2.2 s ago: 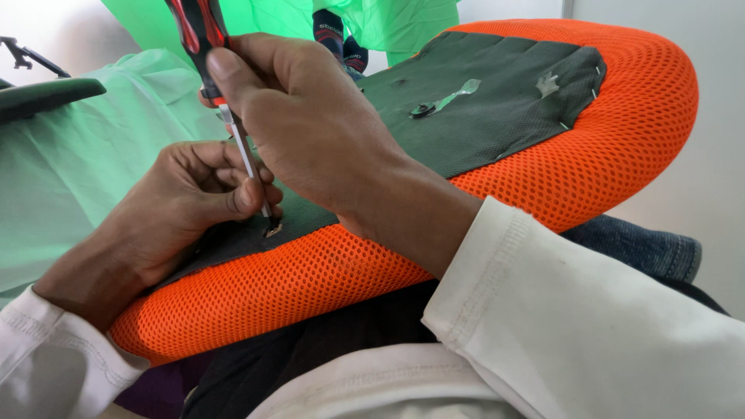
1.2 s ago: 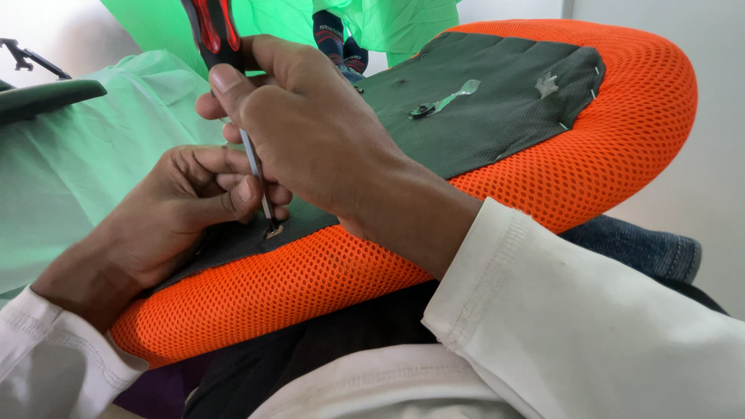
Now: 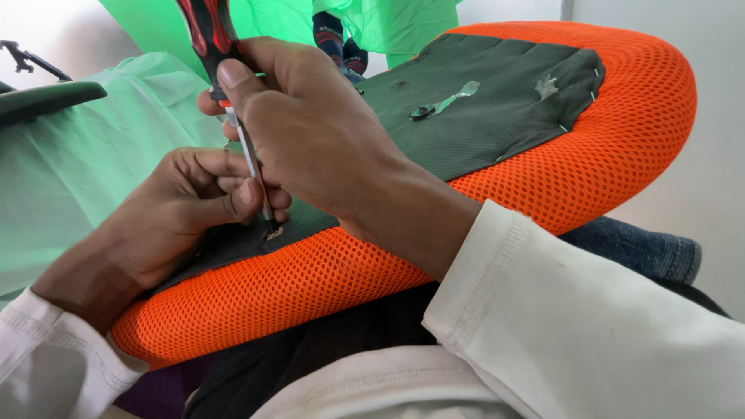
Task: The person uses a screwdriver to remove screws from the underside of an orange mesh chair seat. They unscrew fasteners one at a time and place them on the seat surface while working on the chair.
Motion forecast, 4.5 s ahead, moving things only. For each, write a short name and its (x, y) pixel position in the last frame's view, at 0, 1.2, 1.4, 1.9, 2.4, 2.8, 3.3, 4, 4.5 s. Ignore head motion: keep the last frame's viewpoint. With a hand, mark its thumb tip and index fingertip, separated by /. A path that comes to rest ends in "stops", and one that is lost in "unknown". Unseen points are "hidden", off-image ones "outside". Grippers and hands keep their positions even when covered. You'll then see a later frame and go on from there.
red and black screwdriver: (218, 72) (201, 69) (194, 67) (214, 72) (219, 74) (210, 63) (225, 62) (203, 69) (211, 68)
left hand: (257, 196)/(266, 194) (258, 191)/(262, 192) (260, 193)/(250, 189) (263, 195)/(262, 194) (266, 197)/(262, 195) (259, 197)/(268, 193) (259, 195)/(269, 190) (260, 198)/(261, 197) (262, 195)/(262, 196)
right hand: (219, 60)/(205, 89) (204, 51)/(192, 94) (177, 76)/(194, 59) (177, 79)/(199, 54) (192, 91)/(213, 91) (202, 58)/(199, 51) (217, 72)/(218, 60) (181, 83)/(223, 35) (182, 88)/(224, 31)

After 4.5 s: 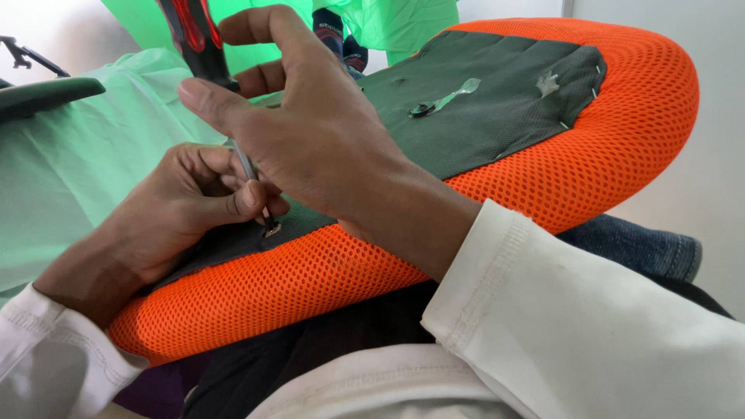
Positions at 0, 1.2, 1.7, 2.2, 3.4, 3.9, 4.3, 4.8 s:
red and black screwdriver: (211, 68) (207, 72) (190, 65) (207, 68) (195, 71) (196, 74) (182, 86) (195, 67)
left hand: (262, 195)/(262, 196) (260, 196)/(268, 196) (257, 194)/(251, 193) (253, 189)/(264, 193) (258, 198)/(279, 199) (261, 204)/(267, 201) (255, 202)/(276, 195) (255, 196)/(272, 195)
right hand: (182, 87)/(224, 30) (204, 71)/(198, 81) (149, 68)/(206, 97) (198, 52)/(204, 68) (198, 93)/(199, 98) (155, 82)/(214, 84) (201, 67)/(197, 114) (187, 91)/(211, 69)

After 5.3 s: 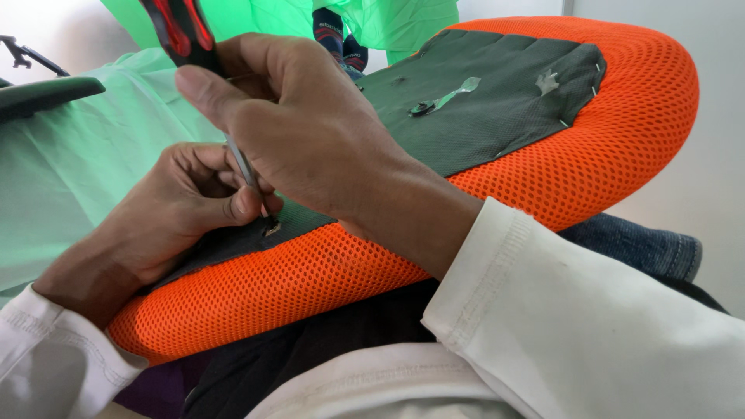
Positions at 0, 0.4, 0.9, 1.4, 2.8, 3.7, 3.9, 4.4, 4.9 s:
red and black screwdriver: (203, 64) (198, 70) (209, 73) (210, 78) (198, 75) (214, 66) (217, 62) (212, 71) (211, 74)
left hand: (260, 201)/(266, 190) (260, 201)/(257, 195) (265, 199)/(256, 194) (262, 205)/(255, 199) (257, 201)/(250, 192) (266, 195)/(268, 190) (258, 196)/(273, 188) (252, 186)/(273, 184) (255, 196)/(269, 194)
right hand: (184, 72)/(191, 77) (167, 98)/(193, 107) (167, 91)/(195, 91) (180, 100)/(205, 97) (160, 108)/(187, 97) (182, 71)/(206, 47) (205, 67)/(208, 59) (222, 83)/(217, 69) (213, 82)/(211, 63)

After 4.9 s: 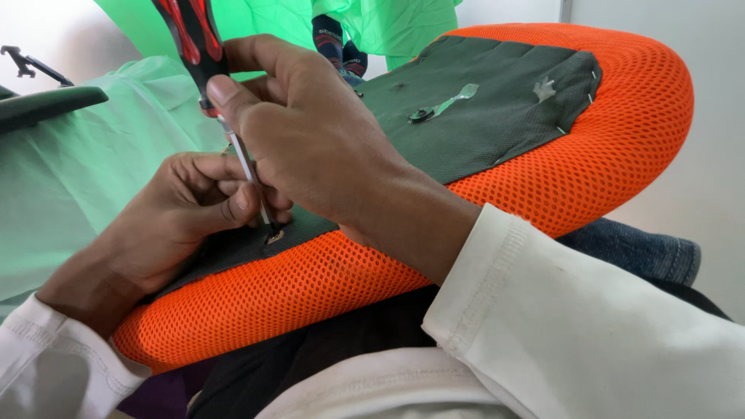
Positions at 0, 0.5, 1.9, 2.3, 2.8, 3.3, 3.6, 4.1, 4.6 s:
red and black screwdriver: (211, 77) (204, 75) (194, 71) (209, 72) (208, 76) (203, 70) (197, 75) (197, 73) (217, 68)
left hand: (255, 198)/(268, 196) (255, 193)/(266, 198) (253, 196)/(261, 192) (260, 197)/(252, 198) (258, 201)/(263, 200) (261, 205)/(252, 204) (248, 195)/(268, 188) (253, 195)/(272, 190) (256, 194)/(266, 190)
right hand: (212, 85)/(210, 65) (200, 83)/(201, 56) (174, 89)/(192, 76) (182, 83)/(205, 71) (179, 93)/(199, 66) (190, 85)/(216, 57) (192, 80)/(202, 52) (188, 74)/(197, 57) (176, 63)/(195, 51)

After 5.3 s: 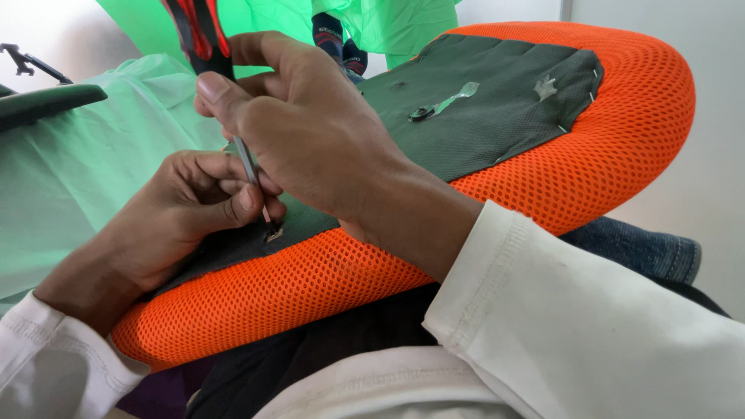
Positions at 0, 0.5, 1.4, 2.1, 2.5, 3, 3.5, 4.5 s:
red and black screwdriver: (215, 70) (205, 77) (199, 75) (205, 73) (190, 74) (154, 93) (190, 80) (205, 69)
left hand: (260, 199)/(269, 196) (258, 202)/(273, 201) (255, 199)/(265, 186) (256, 199)/(270, 191) (257, 193)/(271, 194) (255, 211)/(257, 200) (267, 215)/(254, 204) (258, 200)/(269, 196)
right hand: (210, 82)/(215, 64) (208, 88)/(208, 67) (192, 99)/(201, 77) (206, 80)/(201, 80) (180, 90)/(195, 79) (135, 104)/(186, 100) (177, 107)/(216, 84) (193, 66)/(215, 66)

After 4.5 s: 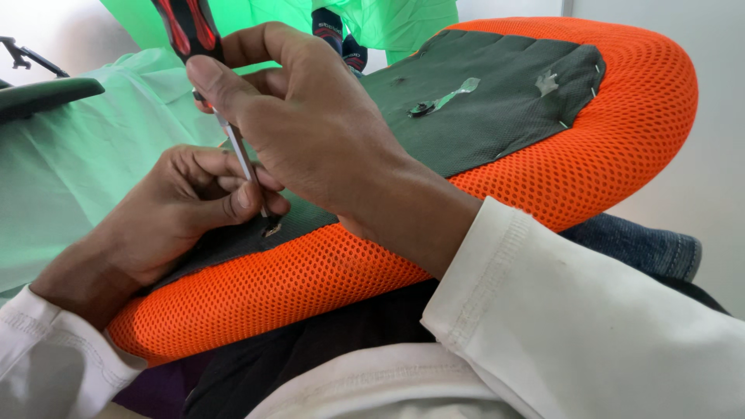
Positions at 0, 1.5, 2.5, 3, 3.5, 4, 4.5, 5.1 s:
left hand: (258, 198)/(269, 194) (258, 203)/(277, 197) (255, 204)/(272, 199) (254, 199)/(267, 192) (257, 205)/(267, 195) (257, 207)/(275, 200) (257, 206)/(273, 206) (259, 211)/(261, 209)
right hand: (193, 62)/(215, 63) (200, 78)/(218, 61) (176, 86)/(197, 77) (199, 78)/(203, 60) (188, 79)/(204, 56) (182, 73)/(191, 69) (203, 81)/(200, 57) (182, 84)/(190, 84)

